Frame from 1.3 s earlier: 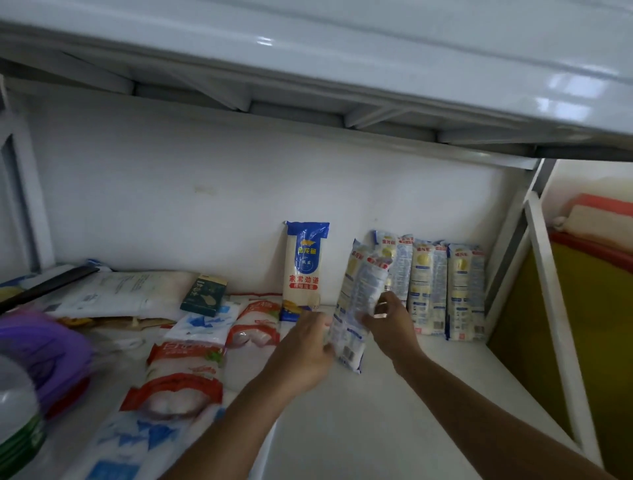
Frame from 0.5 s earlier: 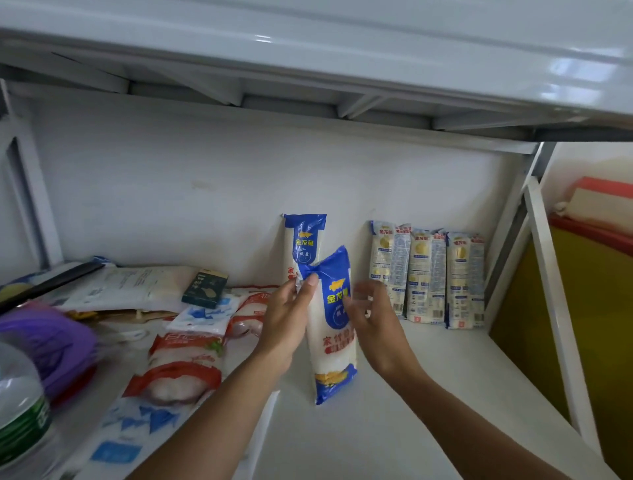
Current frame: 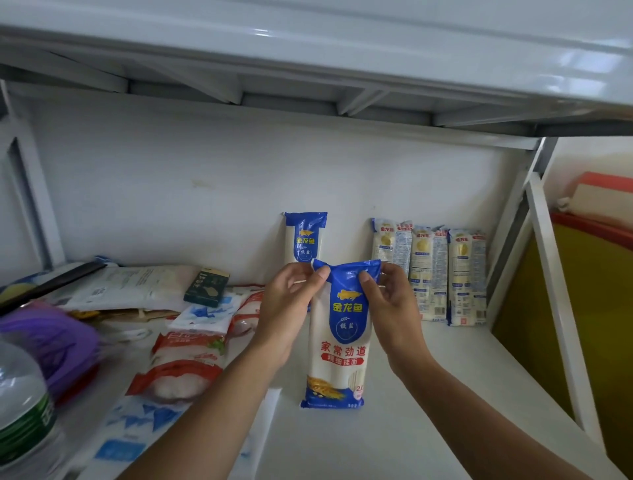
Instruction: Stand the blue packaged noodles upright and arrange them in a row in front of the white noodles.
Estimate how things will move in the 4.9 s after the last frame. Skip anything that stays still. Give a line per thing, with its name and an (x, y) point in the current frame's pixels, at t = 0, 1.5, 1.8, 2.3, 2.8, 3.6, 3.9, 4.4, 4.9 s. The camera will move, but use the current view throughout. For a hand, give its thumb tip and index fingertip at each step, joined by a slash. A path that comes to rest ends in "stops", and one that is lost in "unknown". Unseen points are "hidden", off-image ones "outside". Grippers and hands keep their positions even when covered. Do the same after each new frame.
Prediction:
left hand: (325, 267)/(320, 269) (318, 263)/(312, 274) (319, 262)/(312, 275) (318, 265)/(313, 268) (323, 261)/(318, 259) (328, 266)/(327, 256) (327, 264)/(326, 260) (326, 264)/(323, 264) (339, 287)/(331, 274)
right hand: (366, 268)/(373, 264) (372, 265)/(371, 283) (375, 265)/(374, 285) (376, 268)/(375, 285) (378, 266)/(375, 281) (370, 270)/(369, 258) (369, 270)/(370, 261) (373, 269)/(376, 275) (348, 327)/(349, 304)

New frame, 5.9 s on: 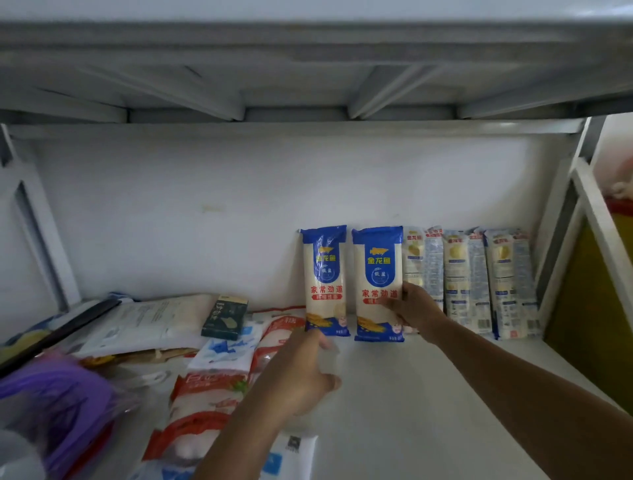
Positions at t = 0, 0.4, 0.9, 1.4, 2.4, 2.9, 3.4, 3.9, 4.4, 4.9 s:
blue and white noodle pack: (379, 284) (367, 277) (370, 278) (364, 276) (375, 279) stops
blue and white noodle pack: (423, 272) (423, 272) (423, 272) (423, 272) (427, 276) (434, 298) (484, 386) (485, 458) outside outside
left hand: (344, 374)/(336, 339) (350, 382)/(346, 345) (360, 389)/(359, 351) (359, 393)/(359, 356) (371, 416)/(364, 380) (373, 410)/(365, 373) (424, 359)/(414, 334) (396, 323)/(391, 326) (388, 303)/(384, 301) (368, 286)/(364, 294)
right hand: (378, 297)/(382, 289) (371, 292)/(374, 293) (373, 291)/(374, 296) (365, 289)/(368, 289) (414, 300)/(433, 286) (424, 313)/(432, 300) (416, 365)/(417, 349) (420, 381)/(403, 360) (417, 333)/(416, 327) (407, 390)/(400, 376)

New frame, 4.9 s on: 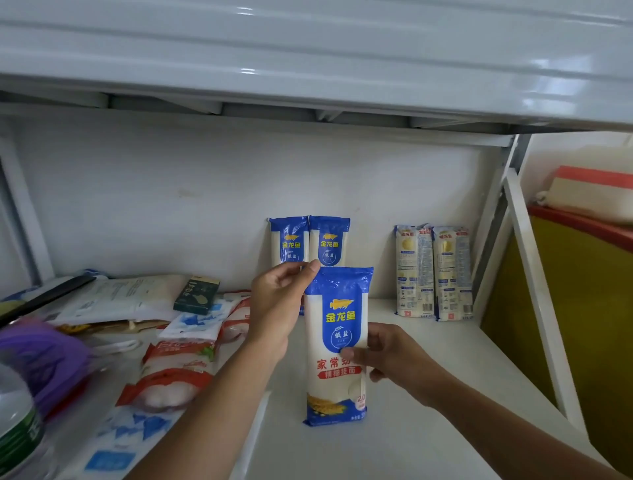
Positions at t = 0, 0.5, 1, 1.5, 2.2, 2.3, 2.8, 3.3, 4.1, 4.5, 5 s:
blue and white noodle pack: (337, 345) (363, 280) (361, 271) (363, 265) (365, 264) (365, 265) (366, 263) (365, 263) (366, 265) (368, 264) (371, 262)
left hand: (316, 262)/(313, 269) (305, 302)/(300, 303) (292, 293)/(276, 277) (289, 299)/(278, 273) (286, 291)/(271, 267) (295, 292)/(288, 275) (304, 298)/(304, 283) (311, 309)/(319, 300) (319, 316)/(322, 307) (353, 320)/(348, 325) (353, 316)/(350, 316)
right hand: (343, 347)/(341, 339) (363, 280)/(373, 277) (363, 270)/(372, 267) (364, 268)/(372, 264) (367, 267)/(375, 262) (367, 268)/(375, 263) (369, 267)/(376, 261) (366, 266)/(373, 263) (379, 301)/(383, 291) (364, 301)/(379, 290) (364, 299)/(370, 283)

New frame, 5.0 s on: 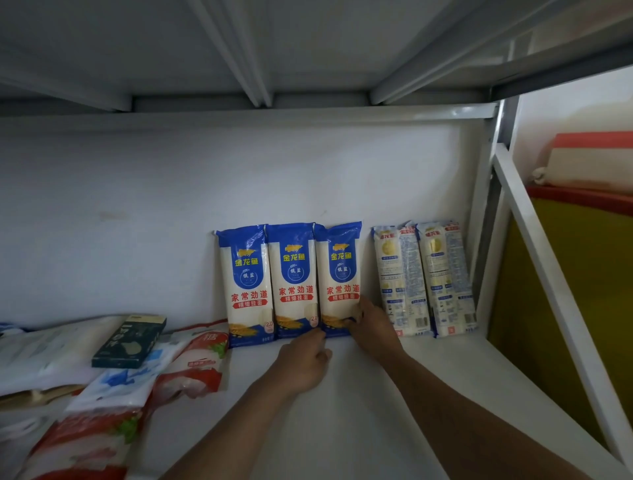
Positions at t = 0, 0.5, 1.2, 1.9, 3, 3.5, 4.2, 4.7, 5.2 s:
blue and white noodle pack: (401, 279) (401, 279) (400, 277) (402, 311) (323, 410) (325, 420) (326, 413) (326, 420) (327, 420)
left hand: (330, 347)/(328, 346) (328, 331)/(330, 298) (315, 330)/(323, 315) (324, 345)/(333, 328) (352, 361)/(321, 324) (305, 311)/(300, 301) (279, 301)/(277, 306) (297, 312)/(291, 298) (287, 309)/(291, 301)
right hand: (345, 322)/(351, 300) (402, 309)/(423, 281) (383, 302)/(417, 271) (395, 335)/(425, 289) (342, 346)/(336, 335) (359, 315)/(353, 317) (375, 302)/(365, 296) (370, 309)/(362, 296) (367, 310)/(353, 297)

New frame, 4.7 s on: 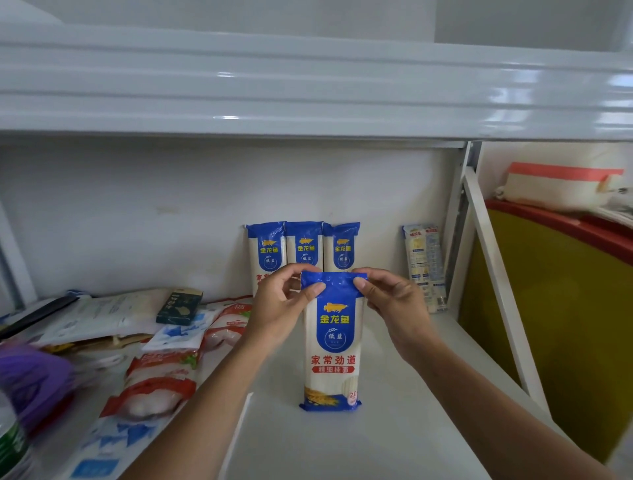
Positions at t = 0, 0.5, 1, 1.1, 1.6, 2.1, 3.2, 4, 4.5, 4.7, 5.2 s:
blue and white noodle pack: (333, 341) (333, 343) (331, 339) (335, 337) (384, 269) (382, 267) (377, 261) stops
left hand: (317, 279)/(313, 271) (311, 277)/(312, 274) (308, 278)/(305, 264) (308, 281)/(302, 263) (312, 320)/(316, 296) (319, 332)/(325, 310) (327, 356)/(331, 341) (327, 362)/(333, 346) (347, 279)/(358, 245) (350, 275)/(356, 246) (362, 285)/(353, 237)
right hand: (362, 279)/(358, 272) (361, 280)/(352, 273) (332, 347)/(336, 333) (337, 344)/(339, 332) (384, 270)/(389, 267) (385, 266)/(388, 267) (381, 263)/(382, 263) stops

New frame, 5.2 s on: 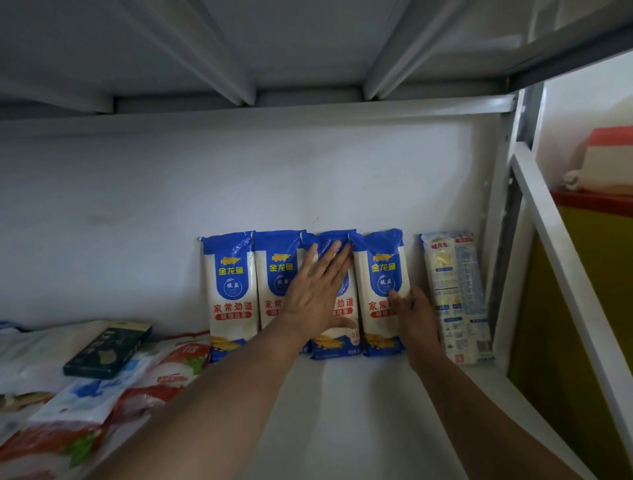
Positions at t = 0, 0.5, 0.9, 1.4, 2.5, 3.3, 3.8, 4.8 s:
left hand: (361, 322)/(347, 251) (345, 330)/(348, 247) (307, 349)/(334, 303) (303, 324)/(349, 297) (273, 354)/(288, 335) (279, 356)/(288, 353) (316, 355)/(325, 312) (319, 347)/(341, 306)

